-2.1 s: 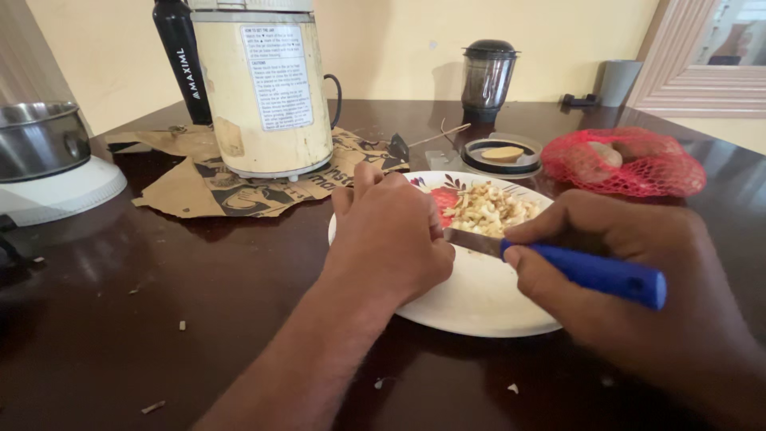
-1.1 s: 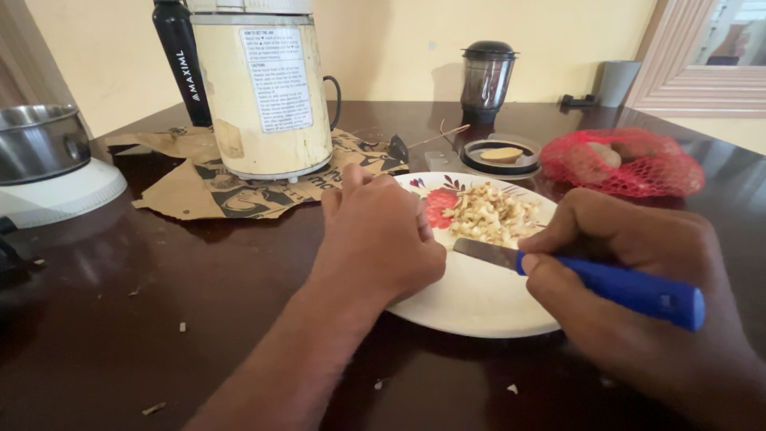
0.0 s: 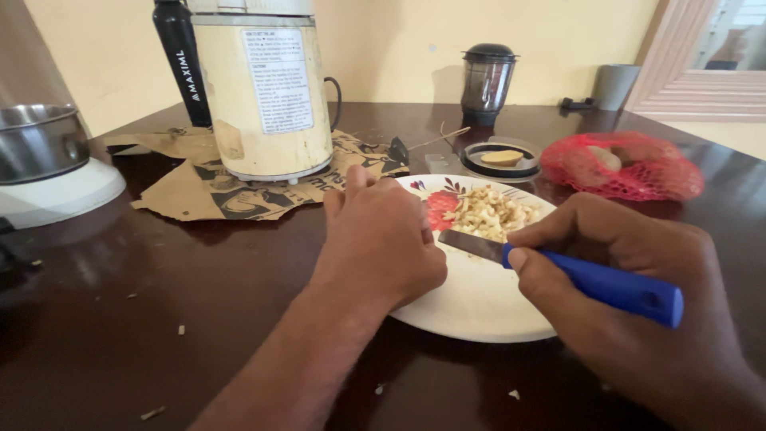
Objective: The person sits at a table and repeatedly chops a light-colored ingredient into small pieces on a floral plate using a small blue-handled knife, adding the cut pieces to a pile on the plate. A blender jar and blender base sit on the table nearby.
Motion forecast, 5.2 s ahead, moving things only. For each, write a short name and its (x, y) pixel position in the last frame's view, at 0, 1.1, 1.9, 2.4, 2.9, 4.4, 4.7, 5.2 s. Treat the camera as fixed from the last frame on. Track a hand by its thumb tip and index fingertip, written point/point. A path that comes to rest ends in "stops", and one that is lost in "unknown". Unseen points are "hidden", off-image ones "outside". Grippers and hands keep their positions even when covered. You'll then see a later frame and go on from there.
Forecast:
small blue-handled knife: (557, 269) (568, 285) (544, 275) (569, 275) (565, 261) (534, 277) (560, 282) (543, 272)
right hand: (528, 265)/(526, 256) (525, 281)/(526, 268) (511, 280)/(515, 263) (529, 269)/(534, 256) (535, 256)/(531, 241) (503, 283)/(508, 264) (519, 280)/(526, 267) (510, 273)/(515, 254)

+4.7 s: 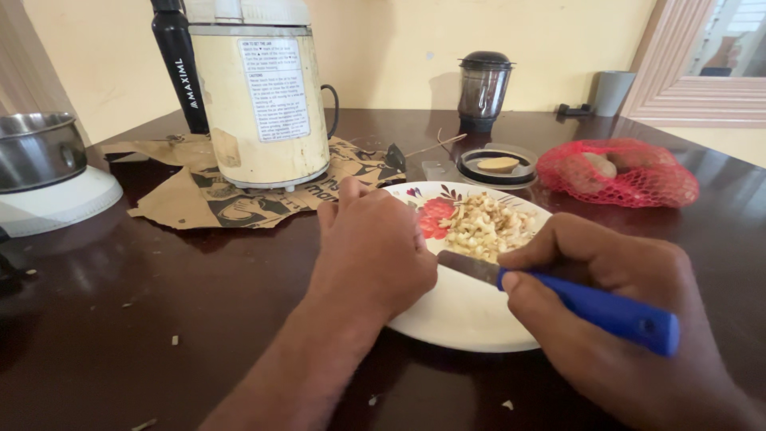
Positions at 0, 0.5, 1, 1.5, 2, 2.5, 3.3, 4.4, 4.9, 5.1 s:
small blue-handled knife: (552, 291) (536, 281) (553, 297) (545, 287) (553, 287) (562, 290) (569, 271) (557, 271) (536, 277) (563, 294)
left hand: (414, 245)/(404, 254) (415, 259)/(415, 255) (413, 244)/(404, 252) (406, 233)/(400, 246) (386, 227)/(384, 244) (395, 253)/(400, 235) (389, 258)/(397, 243) (390, 253)/(401, 254) (427, 259)/(430, 253) (423, 249)/(422, 254)
right hand: (512, 289)/(520, 276) (503, 282)/(508, 263) (511, 292)/(515, 279) (510, 288)/(514, 271) (516, 287)/(519, 272) (519, 283)/(522, 270) (534, 263)/(535, 251) (528, 270)/(531, 254) (509, 284)/(517, 265) (516, 289)/(523, 274)

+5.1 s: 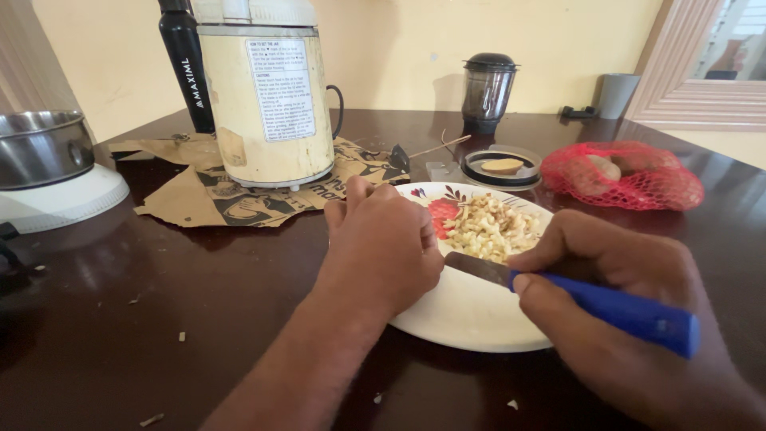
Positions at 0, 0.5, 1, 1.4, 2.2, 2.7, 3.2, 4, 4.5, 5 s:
small blue-handled knife: (566, 293) (540, 277) (559, 290) (565, 278) (561, 280) (556, 294) (549, 274) (546, 275) (550, 299) (531, 278)
left hand: (426, 248)/(426, 253) (421, 258)/(426, 256) (426, 243)/(420, 249) (417, 244)/(411, 249) (410, 253)/(409, 260) (419, 239)/(409, 245) (417, 253)/(420, 256) (418, 251)/(413, 261) (417, 238)/(409, 251) (406, 259)/(407, 263)
right hand: (519, 288)/(526, 274) (513, 280)/(517, 260) (517, 290)/(522, 277) (530, 272)/(536, 258) (525, 275)/(531, 261) (513, 288)/(519, 275) (516, 268)/(517, 255) (514, 274)/(515, 257) (508, 297)/(513, 283) (501, 277)/(509, 260)

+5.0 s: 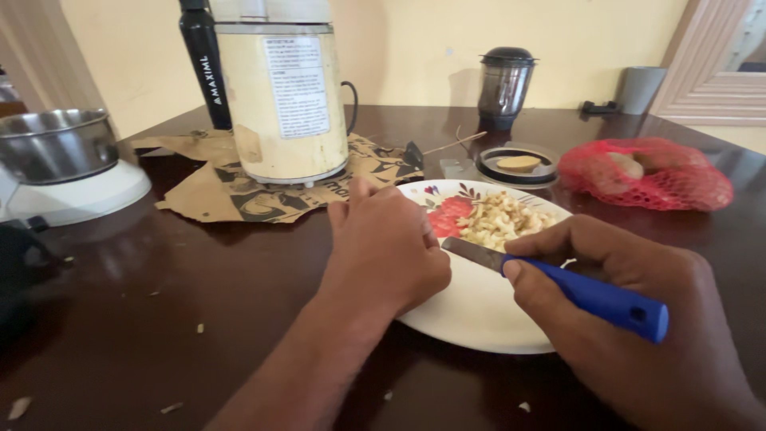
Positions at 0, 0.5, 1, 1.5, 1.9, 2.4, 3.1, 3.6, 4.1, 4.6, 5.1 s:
small blue-handled knife: (551, 278) (566, 302) (541, 283) (559, 296) (553, 288) (577, 274) (568, 267) (551, 281) (549, 278) (576, 281) (571, 300)
thin ginger sliver: hidden hidden hidden hidden hidden (393, 265) (412, 258) (439, 259) hidden hidden hidden
left hand: (422, 256)/(423, 260) (423, 241)/(415, 246) (424, 255)/(418, 256) (418, 243)/(412, 250) (416, 232)/(416, 247) (393, 194)/(372, 212) (399, 249)/(409, 223) (420, 251)/(438, 224) (423, 239)/(434, 221) (413, 241)/(426, 225) (421, 238)/(434, 223)
right hand: (519, 276)/(527, 258) (522, 300)/(524, 283) (511, 281)/(510, 262) (521, 289)/(524, 275) (520, 282)/(520, 264) (546, 267)/(548, 252) (539, 269)/(548, 251) (524, 286)/(531, 269) (522, 282)/(529, 265) (541, 274)/(543, 265) (528, 292)/(538, 285)

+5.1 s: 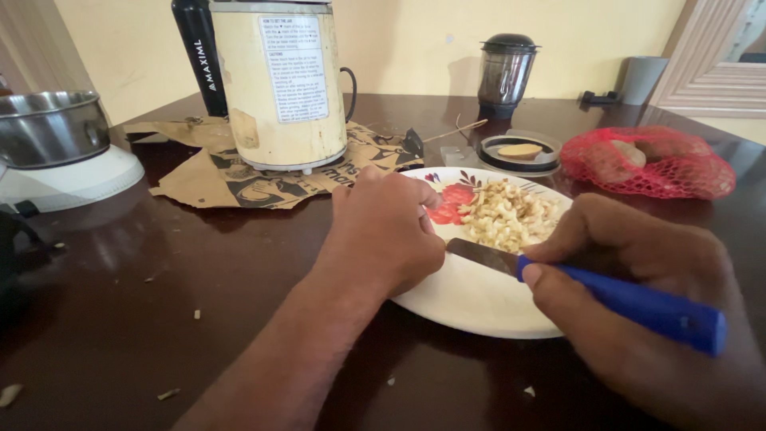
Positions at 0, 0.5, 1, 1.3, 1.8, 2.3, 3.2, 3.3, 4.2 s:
small blue-handled knife: (576, 283) (548, 265) (562, 267) (542, 263) (561, 266) (560, 285) (553, 284) (549, 270) (559, 271)
left hand: (421, 221)/(434, 207) (420, 232)/(437, 210) (421, 222)/(432, 208) (420, 218)/(430, 202) (416, 221)/(428, 204) (413, 219)/(421, 211) (418, 219)/(424, 200) (415, 222)/(423, 202) (409, 219)/(424, 195)
right hand: (531, 275)/(541, 267) (520, 267)/(528, 253) (527, 263)/(538, 250) (517, 268)/(525, 251) (530, 261)/(537, 250) (520, 284)/(534, 271) (516, 283)/(529, 268) (516, 273)/(530, 256) (525, 266)/(534, 257)

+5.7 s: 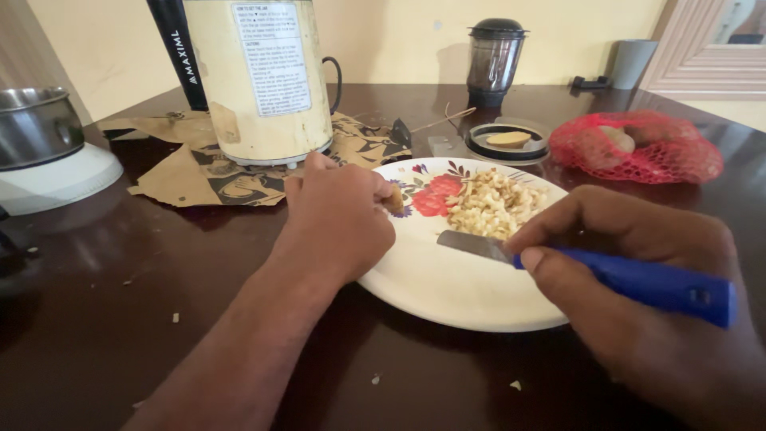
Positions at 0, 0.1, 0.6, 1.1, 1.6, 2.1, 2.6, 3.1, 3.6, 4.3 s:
small blue-handled knife: (579, 265) (577, 259) (558, 244) (495, 214) (481, 226) (481, 228) (486, 226) (475, 232) (473, 235) (462, 235)
brown ginger chunk: (394, 200) (396, 197) (409, 222) (421, 226) (422, 227) stops
left hand: (375, 213)/(397, 214) (379, 213)/(399, 215) (408, 224)/(404, 209) (418, 230)/(403, 222) (421, 226)/(405, 211) (417, 224)/(414, 203) (418, 219)/(413, 206) (413, 223)/(405, 215) (419, 226)/(407, 212) (412, 225)/(400, 215)
right hand: (539, 255)/(533, 244) (535, 251)/(532, 240) (522, 242)/(520, 220) (484, 231)/(482, 199) (471, 239)/(466, 208) (472, 245)/(470, 211) (478, 243)/(478, 205) (468, 248)/(469, 214) (465, 253)/(469, 216) (452, 252)/(452, 222)

